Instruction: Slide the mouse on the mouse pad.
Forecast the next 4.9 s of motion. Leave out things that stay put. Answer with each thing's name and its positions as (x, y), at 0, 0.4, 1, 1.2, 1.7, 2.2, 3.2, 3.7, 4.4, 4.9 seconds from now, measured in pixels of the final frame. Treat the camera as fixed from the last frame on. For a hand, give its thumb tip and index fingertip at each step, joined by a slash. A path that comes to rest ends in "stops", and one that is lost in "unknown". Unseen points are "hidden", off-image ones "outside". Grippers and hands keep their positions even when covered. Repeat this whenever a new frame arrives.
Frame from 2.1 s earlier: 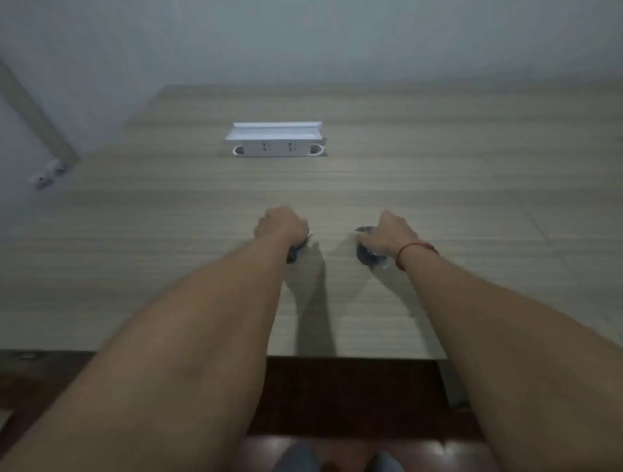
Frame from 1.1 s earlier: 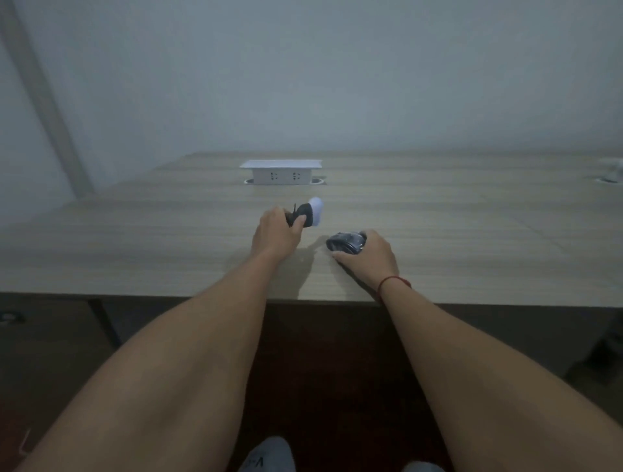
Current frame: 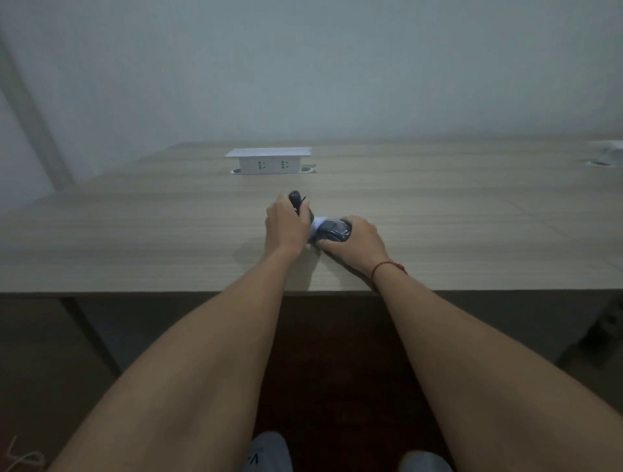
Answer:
small black brush with white bristles: (305, 213) (309, 199) (322, 208) (297, 218) (300, 219) (312, 228) (304, 224) (310, 225) stops
left hand: (306, 198)/(295, 208) (310, 184)/(303, 197) (324, 196)/(317, 206) (300, 206)/(293, 213) (299, 206)/(291, 213) (306, 213)/(303, 225) (301, 207)/(293, 217) (306, 213)/(302, 221) (311, 212)/(310, 223) (309, 206)/(305, 219)
right hand: (314, 244)/(331, 232) (314, 244)/(331, 233) (314, 245)/(330, 236) (311, 244)/(330, 232) (321, 231)/(332, 234) (335, 216)/(338, 232) (336, 217)/(341, 230) stops

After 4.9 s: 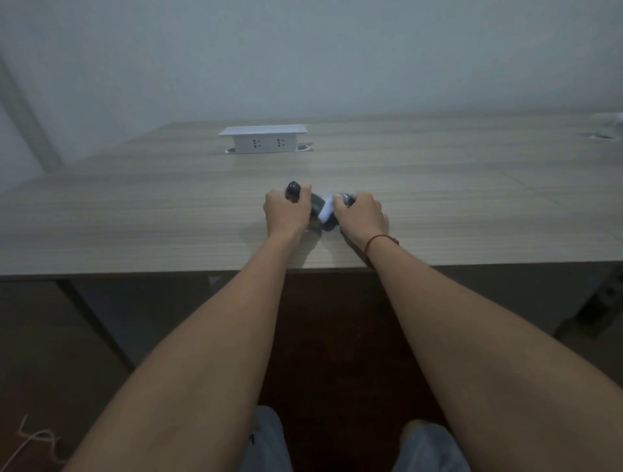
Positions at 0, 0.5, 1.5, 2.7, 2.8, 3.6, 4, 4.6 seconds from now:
small black brush with white bristles: (312, 202) (292, 191) (300, 184) (302, 200) (301, 200) (304, 190) (304, 190) (295, 193)
left hand: (307, 182)/(303, 197) (285, 172)/(281, 182) (298, 168)/(291, 175) (306, 186)/(299, 194) (304, 186)/(299, 194) (305, 173)/(297, 183) (304, 174)/(295, 183) (295, 175)/(287, 186)
right hand: (339, 192)/(344, 205) (318, 198)/(338, 208) (315, 228)/(335, 199) (325, 199)/(344, 200) (328, 198)/(346, 199) (329, 200)/(341, 195) (329, 202)/(341, 190) (327, 203)/(335, 191)

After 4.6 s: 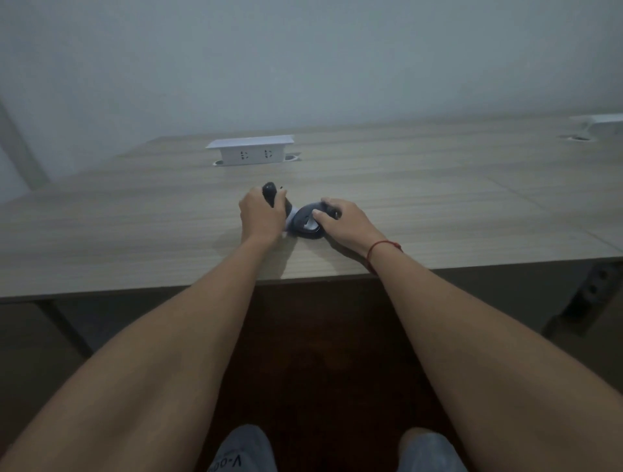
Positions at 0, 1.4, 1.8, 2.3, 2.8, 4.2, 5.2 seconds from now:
right hand: (313, 212)/(321, 199) (297, 222)/(318, 218) (298, 228)/(320, 210) (300, 230)/(318, 210) (303, 215)/(315, 217) (312, 208)/(325, 214) (315, 209)/(325, 214)

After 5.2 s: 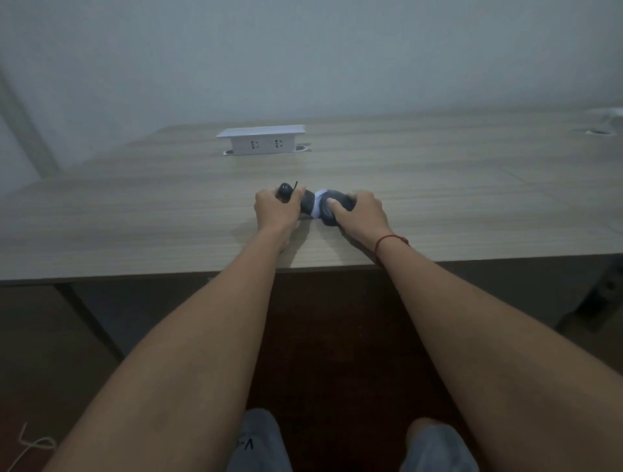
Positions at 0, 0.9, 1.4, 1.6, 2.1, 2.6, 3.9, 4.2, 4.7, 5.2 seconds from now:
small black brush with white bristles: (303, 200) (295, 195) (293, 196) (300, 182) (305, 185) (291, 197) (327, 184) (321, 180) (319, 182) (309, 190)
left hand: (301, 185)/(293, 192) (292, 182)/(286, 188) (297, 181)/(288, 190) (304, 167)/(296, 179) (309, 168)/(297, 176) (298, 185)/(287, 193) (332, 164)/(319, 177) (325, 161)/(314, 174) (325, 167)/(314, 178) (313, 177)/(305, 186)
right hand: (329, 199)/(339, 205) (319, 204)/(329, 207) (316, 224)/(333, 201) (324, 227)/(334, 200) (319, 228)/(329, 198) (347, 222)/(350, 187) (309, 212)/(329, 212) (312, 215)/(333, 204) (318, 218)/(340, 197) (319, 216)/(339, 192)

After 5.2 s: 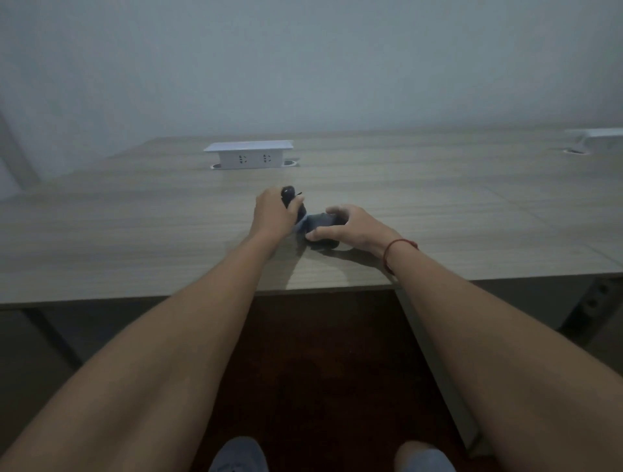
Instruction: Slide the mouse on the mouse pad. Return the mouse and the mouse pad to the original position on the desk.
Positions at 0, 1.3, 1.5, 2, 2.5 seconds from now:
small black brush with white bristles: (296, 207) (295, 216) (286, 223) (273, 229) (291, 205)
dark grey computer mouse: (324, 227) (329, 224) (328, 225) (324, 220) (322, 203)
left hand: (300, 194)/(292, 203) (298, 203)/(290, 207) (289, 211)/(277, 216) (286, 224)/(268, 209) (296, 205)/(290, 204)
right hand: (306, 235)/(326, 209) (311, 232)/(330, 207) (316, 223)/(335, 203) (304, 221)/(337, 202) (307, 204)/(341, 184)

